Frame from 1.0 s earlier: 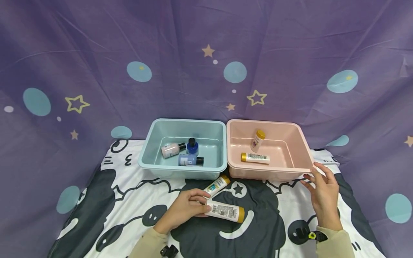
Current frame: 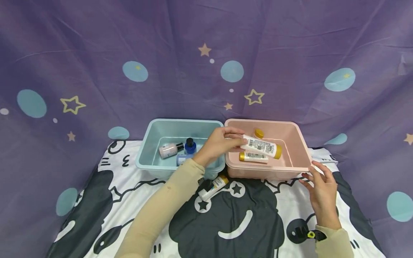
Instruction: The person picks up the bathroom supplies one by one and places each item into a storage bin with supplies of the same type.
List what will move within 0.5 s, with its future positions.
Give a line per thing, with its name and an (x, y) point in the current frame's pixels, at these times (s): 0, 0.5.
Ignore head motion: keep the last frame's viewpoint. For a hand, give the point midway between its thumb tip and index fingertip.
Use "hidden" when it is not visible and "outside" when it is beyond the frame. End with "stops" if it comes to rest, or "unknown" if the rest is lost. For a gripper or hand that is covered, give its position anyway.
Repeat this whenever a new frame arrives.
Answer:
white tube with gold cap: (262, 147) (273, 129)
left hand: (242, 137) (257, 120)

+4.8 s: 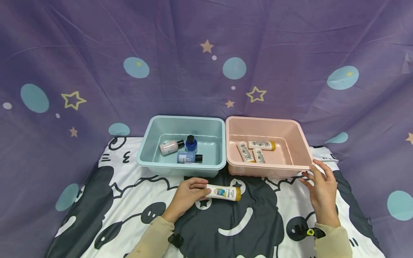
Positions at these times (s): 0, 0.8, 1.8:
white tube with gold cap and teal label: (223, 193) (242, 167) (274, 127)
left hand: (205, 186) (221, 157) (260, 118)

